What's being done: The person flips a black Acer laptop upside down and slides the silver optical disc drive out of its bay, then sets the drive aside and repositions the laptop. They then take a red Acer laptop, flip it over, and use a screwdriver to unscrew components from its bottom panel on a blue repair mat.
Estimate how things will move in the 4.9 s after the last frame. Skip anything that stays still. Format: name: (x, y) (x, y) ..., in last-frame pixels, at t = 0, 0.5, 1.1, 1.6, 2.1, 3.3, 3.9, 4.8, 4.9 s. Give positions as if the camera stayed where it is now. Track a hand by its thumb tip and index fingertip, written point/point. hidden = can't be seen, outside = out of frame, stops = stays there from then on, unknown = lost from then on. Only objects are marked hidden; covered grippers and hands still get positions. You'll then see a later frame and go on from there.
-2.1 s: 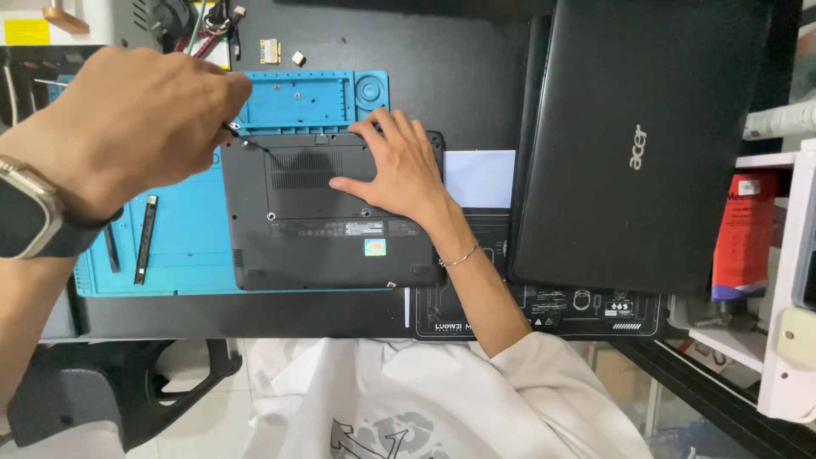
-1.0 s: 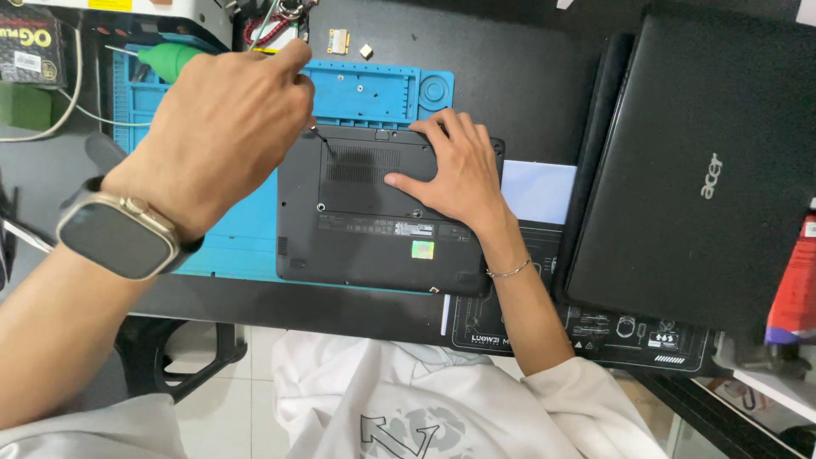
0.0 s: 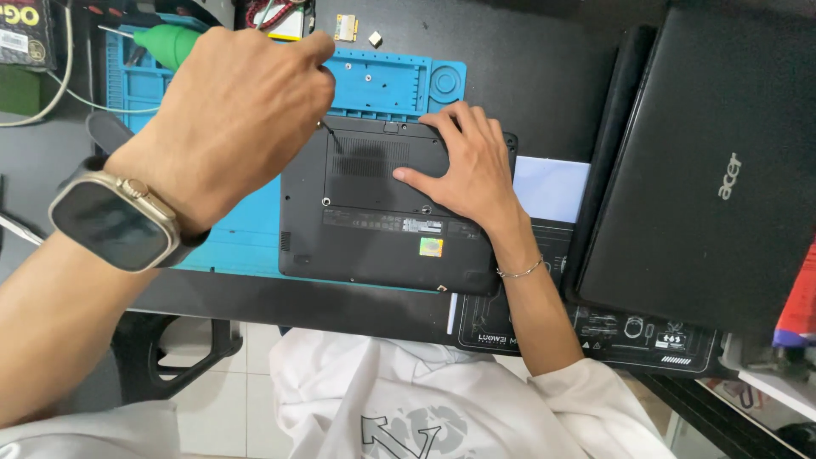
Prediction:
black-handled screwdriver: (319, 121) (317, 117) (321, 119) (265, 75) (325, 61) (336, 120) (420, 110) (440, 115) (443, 120)
left hand: (301, 100)/(285, 110) (289, 97)/(278, 91) (296, 96)/(290, 93) (247, 79)/(205, 85) (296, 83)/(303, 103) (314, 129)/(309, 112) (372, 150)/(372, 138) (427, 101)/(419, 91) (435, 115)/(406, 99)
right hand: (397, 177)/(424, 125) (396, 178)/(424, 126) (399, 176)/(426, 125) (397, 174)/(426, 121) (408, 180)/(431, 127) (413, 182)/(435, 126) (418, 183)/(438, 127) (420, 189)/(442, 132) (420, 188)/(441, 134)

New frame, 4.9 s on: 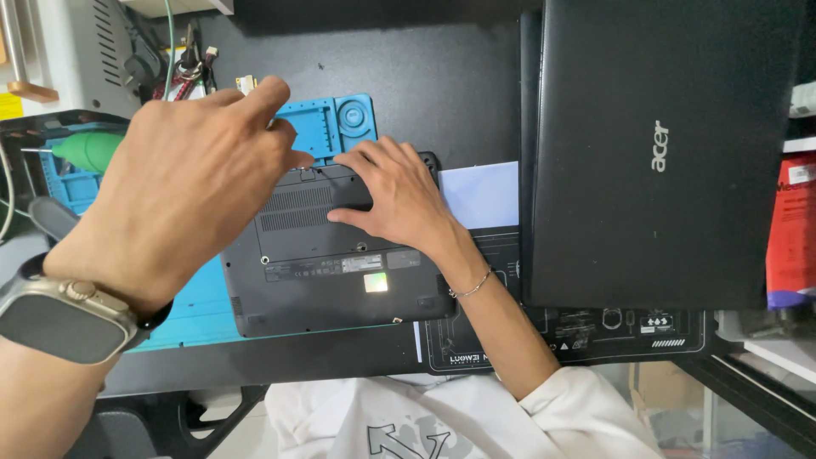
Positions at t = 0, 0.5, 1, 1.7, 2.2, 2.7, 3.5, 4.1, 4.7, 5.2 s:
black-handled screwdriver: (301, 167) (287, 173) (282, 177) (236, 199) (251, 204) (264, 209) (261, 207) (323, 177) hidden hidden
left hand: (290, 166)/(251, 159) (261, 179)/(245, 159) (235, 194)/(243, 176) (212, 199)/(182, 204) (214, 222)/(212, 234) (233, 228)/(230, 235) (233, 220)/(226, 213) (285, 209)/(297, 189) (310, 195)/(329, 163) (300, 194)/(318, 159)
right hand: (334, 223)/(341, 164) (330, 224)/(334, 165) (327, 223)/(331, 165) (335, 189)/(339, 178) (363, 158)/(365, 153) (418, 130)/(422, 97) (347, 214)/(355, 166) (346, 210)/(356, 164) (354, 207)/(367, 175) (354, 206)/(363, 171)

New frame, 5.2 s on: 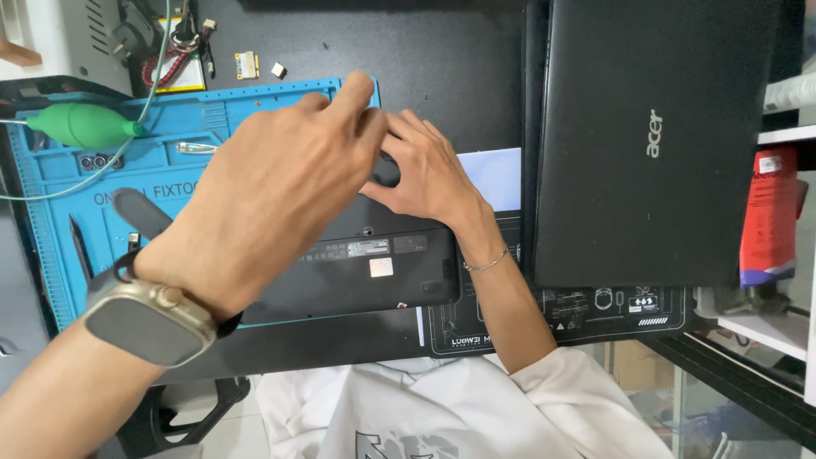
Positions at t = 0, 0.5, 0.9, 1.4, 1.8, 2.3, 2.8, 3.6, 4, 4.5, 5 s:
black-handled screwdriver: hidden hidden (344, 158) (328, 147) (310, 151) (292, 171) (290, 180) (351, 242) (355, 243) (266, 248) (182, 268)
left hand: (321, 168)/(342, 131) (310, 178)/(338, 136) (289, 169)/(317, 132) (290, 145)/(280, 130) (294, 146)/(261, 144) (269, 175)/(244, 165) (272, 184)/(234, 189) (299, 266)/(299, 252) (311, 261)/(301, 258) (207, 301)/(219, 271) (152, 322)/(161, 292)
right hand: (362, 187)/(373, 151) (359, 188)/(364, 144) (363, 184)/(368, 159) (370, 167)/(368, 156) (419, 108)/(417, 92) (444, 111)/(445, 75) (436, 112)/(431, 81) (362, 176)/(359, 157) (358, 178)/(355, 160) (351, 191)/(349, 172) (326, 266)/(298, 212)

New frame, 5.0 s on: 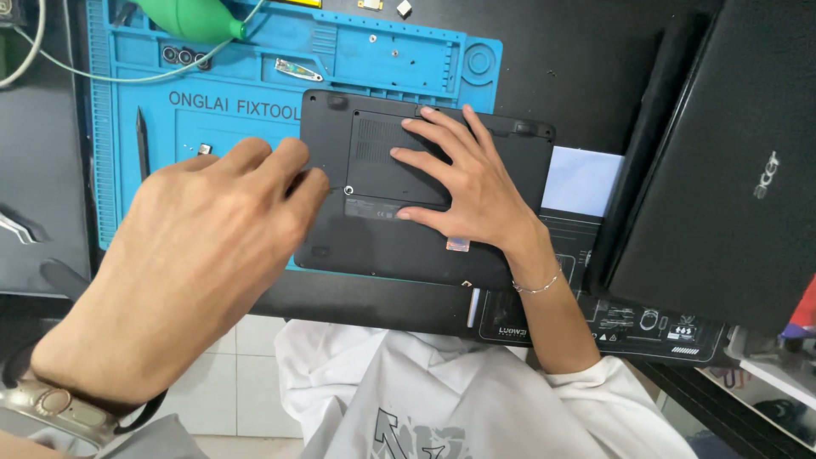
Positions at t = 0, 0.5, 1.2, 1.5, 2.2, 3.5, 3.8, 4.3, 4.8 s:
black-handled screwdriver: (301, 180) (322, 185) hidden hidden hidden (338, 172) (336, 170) (354, 185) (335, 186)
left hand: (257, 227)/(278, 199) (277, 224)/(288, 209) (296, 216)/(308, 192) (297, 215)/(310, 194) (297, 219)/(317, 192) (276, 226)/(312, 187) (295, 224)/(321, 186) (311, 207)/(303, 185) (272, 211)/(288, 184)

